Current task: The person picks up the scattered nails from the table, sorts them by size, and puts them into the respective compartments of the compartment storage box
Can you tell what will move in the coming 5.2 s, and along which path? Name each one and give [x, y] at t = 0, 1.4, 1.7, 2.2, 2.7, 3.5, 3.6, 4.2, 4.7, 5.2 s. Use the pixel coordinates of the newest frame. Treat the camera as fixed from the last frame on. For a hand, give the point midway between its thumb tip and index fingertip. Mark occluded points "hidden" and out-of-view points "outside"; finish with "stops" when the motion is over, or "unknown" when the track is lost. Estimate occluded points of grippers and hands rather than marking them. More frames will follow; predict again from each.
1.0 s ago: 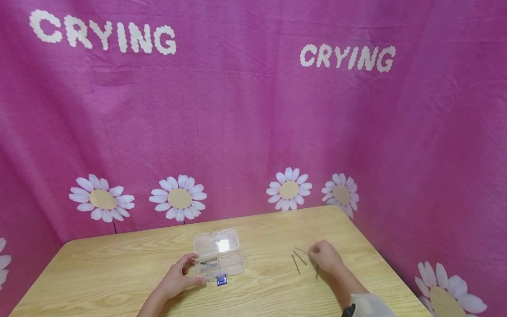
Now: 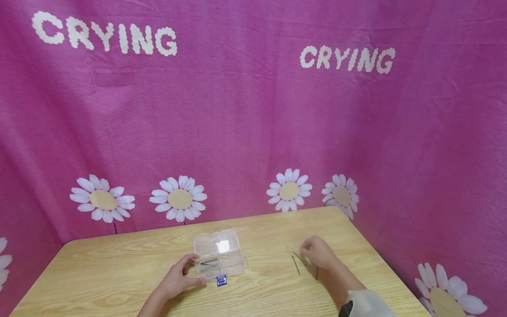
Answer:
long metal nail: [294, 252] [267, 247] [262, 247] [253, 246] [245, 249] [234, 252] [233, 253] [229, 258] stops
right hand: [302, 247] [276, 244] [271, 244] [263, 243] [255, 245] [245, 250] [244, 250] [240, 253] stops

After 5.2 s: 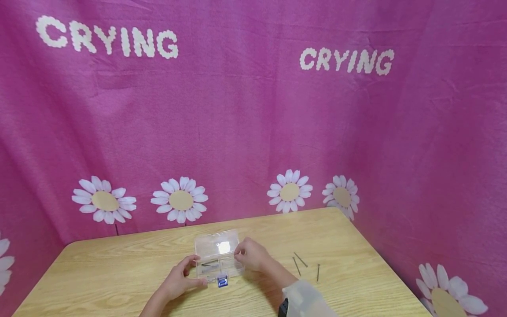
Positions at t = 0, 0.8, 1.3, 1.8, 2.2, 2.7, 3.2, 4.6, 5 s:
long metal nail: [300, 260] [300, 260] [300, 260] [300, 260] [300, 260] [301, 259] [301, 259] [294, 250] [287, 250]
right hand: [240, 253] [256, 246] [275, 243] [294, 244] [303, 250] [304, 257] [306, 259] [300, 247] [295, 246]

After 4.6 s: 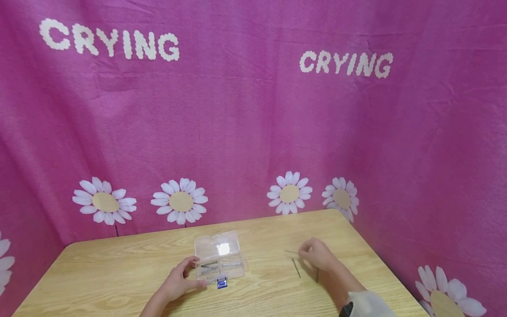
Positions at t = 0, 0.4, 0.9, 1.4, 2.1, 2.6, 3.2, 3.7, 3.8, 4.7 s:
long metal nail: [293, 252] [287, 251] [278, 250] [267, 249] [254, 249] [246, 250] [238, 254] [234, 255] [233, 255] [229, 258]
right hand: [300, 248] [294, 247] [285, 245] [276, 245] [264, 244] [255, 244] [247, 249] [243, 250] [242, 250] [239, 252]

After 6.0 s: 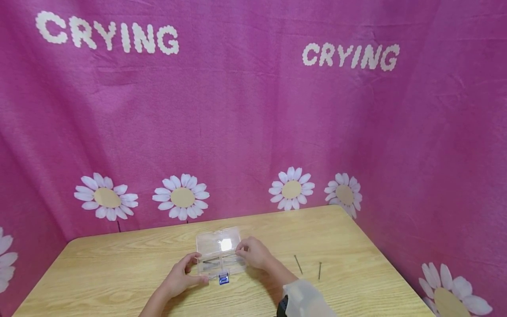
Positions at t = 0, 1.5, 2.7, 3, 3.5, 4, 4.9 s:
right hand: [241, 249] [278, 243] [300, 265] [300, 265] [301, 265] [303, 262] [301, 258]

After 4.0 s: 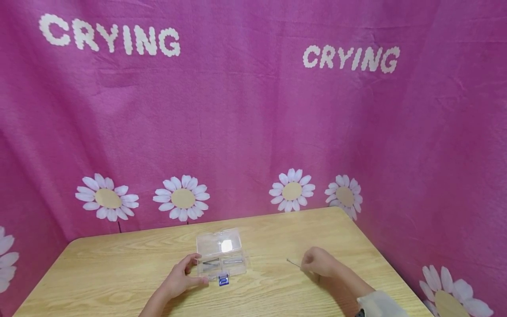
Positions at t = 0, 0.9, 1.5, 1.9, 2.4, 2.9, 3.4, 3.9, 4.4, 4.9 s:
long metal nail: [295, 264] [293, 262] [282, 258] [264, 254] [242, 252] [232, 254] stops
right hand: [303, 264] [301, 260] [291, 254] [275, 250] [254, 249] [244, 251] [261, 246] [293, 249] [317, 259] [320, 262]

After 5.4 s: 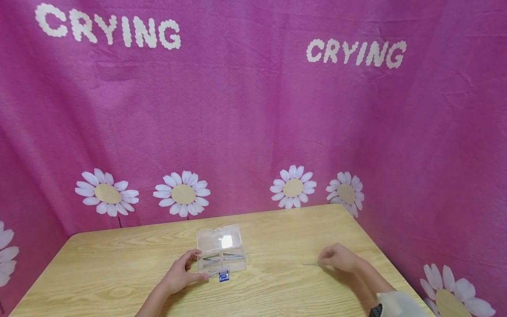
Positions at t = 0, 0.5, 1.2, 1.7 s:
long metal nail: [311, 264] [298, 257] [262, 245] [241, 246]
right hand: [318, 258] [305, 251] [273, 241] [253, 243]

